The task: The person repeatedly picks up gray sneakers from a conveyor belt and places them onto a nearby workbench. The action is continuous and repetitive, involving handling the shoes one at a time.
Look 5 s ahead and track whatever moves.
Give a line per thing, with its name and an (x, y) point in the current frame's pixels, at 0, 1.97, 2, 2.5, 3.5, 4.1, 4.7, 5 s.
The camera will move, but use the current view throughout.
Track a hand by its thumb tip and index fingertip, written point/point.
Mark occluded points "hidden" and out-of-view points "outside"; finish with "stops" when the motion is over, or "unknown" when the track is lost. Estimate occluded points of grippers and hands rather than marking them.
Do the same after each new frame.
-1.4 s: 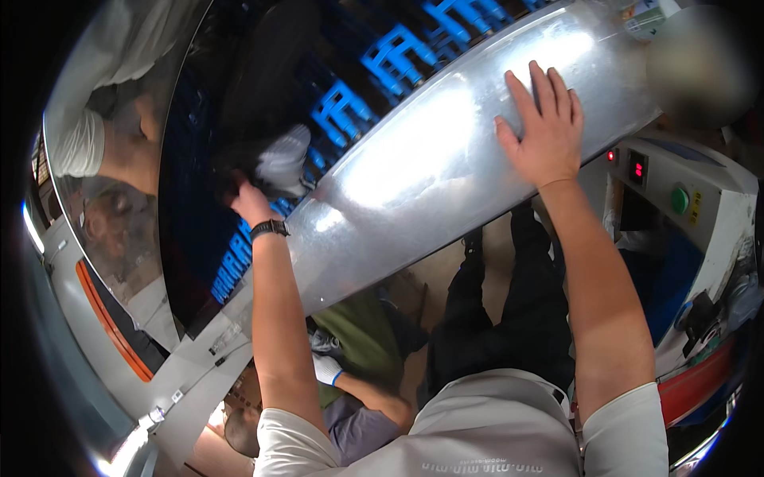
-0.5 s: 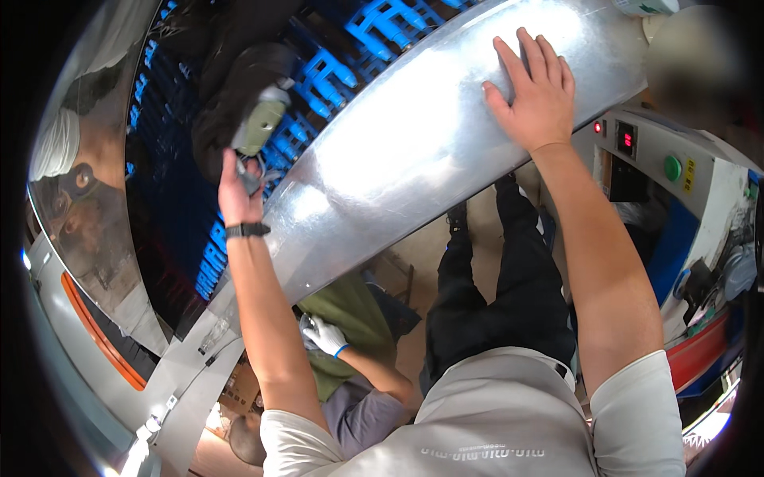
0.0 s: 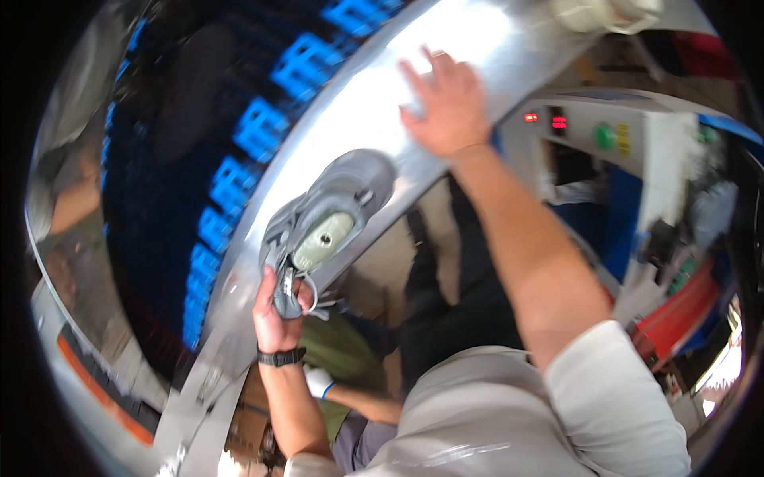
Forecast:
gray sneaker on green last: (326, 224) (345, 208) stops
gray sneaker on green last: hidden outside outside (195, 54) (236, 128) (709, 287) (708, 209) (734, 252)
left hand: (264, 265)/(291, 278) outside outside (201, 61)/(160, 43) (208, 197)/(207, 183) (330, 279)/(286, 198) (342, 248)/(315, 200) (340, 240)/(313, 198)
right hand: (402, 108)/(403, 63) (410, 66)/(419, 22) (410, 66)/(419, 22) (410, 64)/(418, 21) (421, 94)/(407, 22) (718, 311)/(727, 254) (718, 187)/(734, 214) (572, 154)/(558, 160)

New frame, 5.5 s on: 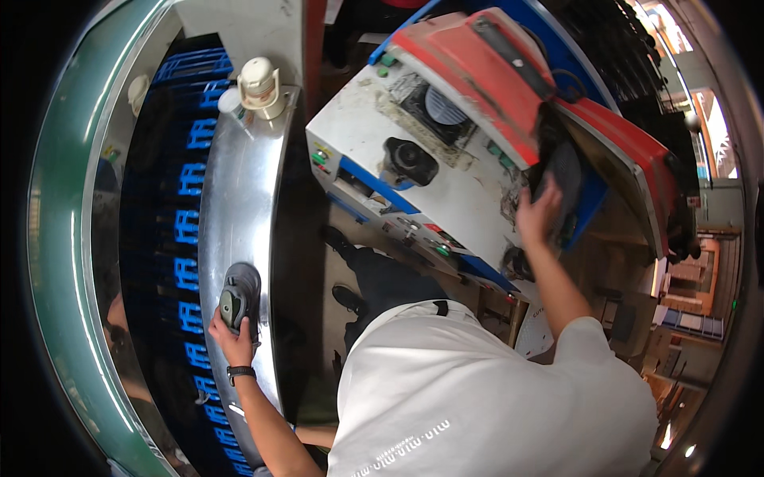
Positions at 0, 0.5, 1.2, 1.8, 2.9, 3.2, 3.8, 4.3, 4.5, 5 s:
gray sneaker on green last: (559, 185) (566, 191) (180, 155) (179, 115) stops
gray sneaker on green last: hidden hidden hidden hidden (238, 297) (336, 366) (573, 214) (564, 192) (559, 200) (559, 200)
left hand: (243, 322)/(217, 306) (243, 323)/(200, 316) (191, 193)/(178, 191) (139, 158)/(124, 162) (206, 384)/(199, 343) (266, 384)/(245, 320) (318, 342)/(310, 334) (329, 367)/(319, 358) (320, 367)/(312, 361) (307, 353)/(299, 346)
right hand: (524, 190)/(549, 174) (576, 213)/(590, 184) (233, 206)/(238, 191) (227, 215)/(217, 189) (258, 187)/(247, 223) (428, 315)/(359, 308) (584, 218)/(587, 206) (553, 215)/(571, 200) (508, 313)/(507, 313) (479, 311)/(474, 307)

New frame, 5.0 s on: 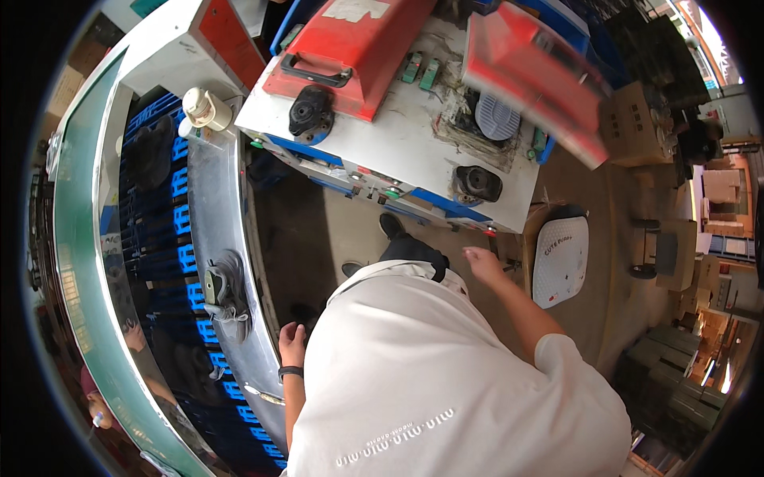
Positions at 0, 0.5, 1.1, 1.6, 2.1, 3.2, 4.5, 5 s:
gray sneaker on green last: hidden hidden hidden hidden hidden (166, 152) (145, 221) (145, 221)
left hand: (301, 326)/(295, 321) (324, 333)/(320, 331) (242, 305)/(207, 293) (237, 299)/(213, 289) (237, 299)/(212, 291) (205, 237)/(214, 234) (145, 273)/(134, 276) (148, 303)/(154, 305)
right hand: (467, 252)/(463, 250) (370, 229)/(368, 223) (310, 227)/(311, 224) (320, 214)/(324, 212) (362, 180)/(366, 172) (231, 156)/(240, 113) (219, 220)/(206, 204) (218, 222)/(205, 207)

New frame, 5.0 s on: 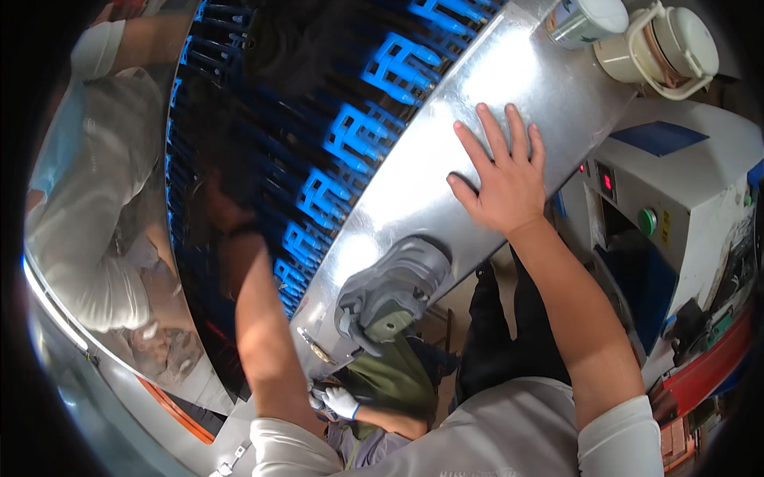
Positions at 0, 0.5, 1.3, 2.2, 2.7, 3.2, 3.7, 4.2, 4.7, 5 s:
gray sneaker on green last: (393, 293) (393, 293) (393, 293) (393, 293) (393, 293) (393, 293) (393, 293) (393, 293) (405, 286) (404, 262)
gray sneaker on green last: hidden hidden hidden (691, 402) (697, 386) (696, 375) (636, 411) (391, 2) (361, 18) (361, 18)
gray sneaker on green last: (224, 161) (368, 282) (746, 304) (751, 277) hidden hidden hidden hidden hidden hidden
left hand: (213, 169)/(222, 162) (317, 397)/(292, 328) (412, 323)/(376, 285) (402, 295)/(376, 263) (421, 345)/(378, 342) (429, 350)/(386, 322) (600, 403)/(599, 352) (368, 43)/(322, 10) (406, 331)/(357, 276) (405, 287)/(375, 261)
right hand: (459, 177)/(460, 129) (505, 201)/(478, 193) unknown

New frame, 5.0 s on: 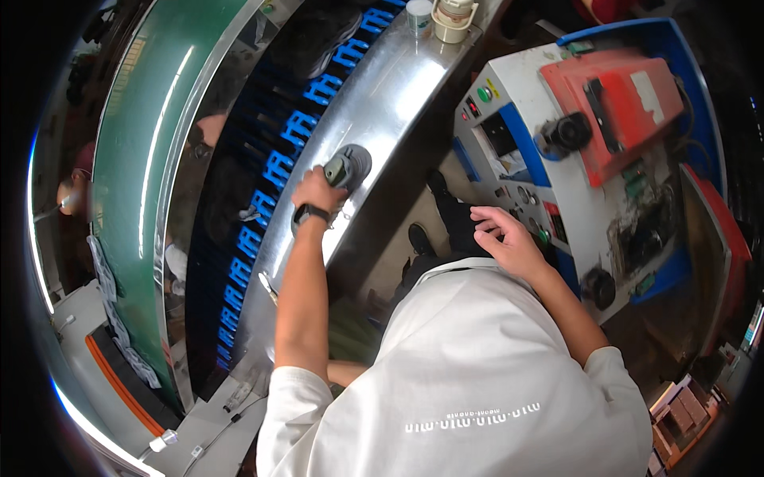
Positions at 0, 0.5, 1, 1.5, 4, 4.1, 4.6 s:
gray sneaker on green last: (341, 174) (495, 249) (658, 266) (653, 235) hidden hidden hidden
gray sneaker on green last: (233, 209) (233, 209) (233, 209) (233, 209) (233, 209) (233, 209) (225, 186)
left hand: (342, 191)/(322, 173) (458, 262)/(485, 238) (492, 274)/(506, 235) (418, 274)/(386, 243) (306, 228)/(305, 227) (269, 206)/(262, 208) (230, 208)/(234, 209)
right hand: (479, 237)/(474, 212) (571, 254)/(519, 253) (665, 289)/(673, 270) (641, 234)/(660, 236) (378, 144)/(376, 117) (364, 130)/(362, 104) (359, 128)/(356, 105)

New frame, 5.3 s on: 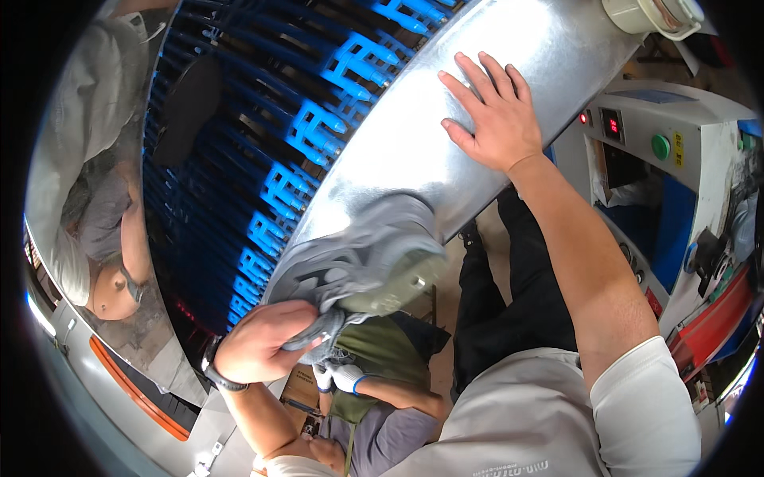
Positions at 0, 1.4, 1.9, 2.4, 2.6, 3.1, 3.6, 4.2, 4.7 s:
gray sneaker on green last: (358, 265) (381, 215) stops
gray sneaker on green last: hidden (196, 146) (213, 172) (219, 179) (226, 189) (292, 261) (345, 266) (354, 259) (354, 259)
left hand: (324, 340)/(312, 333) (241, 171)/(207, 166) (209, 199)/(174, 175) (204, 208)/(191, 183) (219, 222)/(197, 202) (287, 288)/(256, 293) (341, 257)/(318, 267) (324, 237)/(312, 232) (442, 274)/(436, 250)

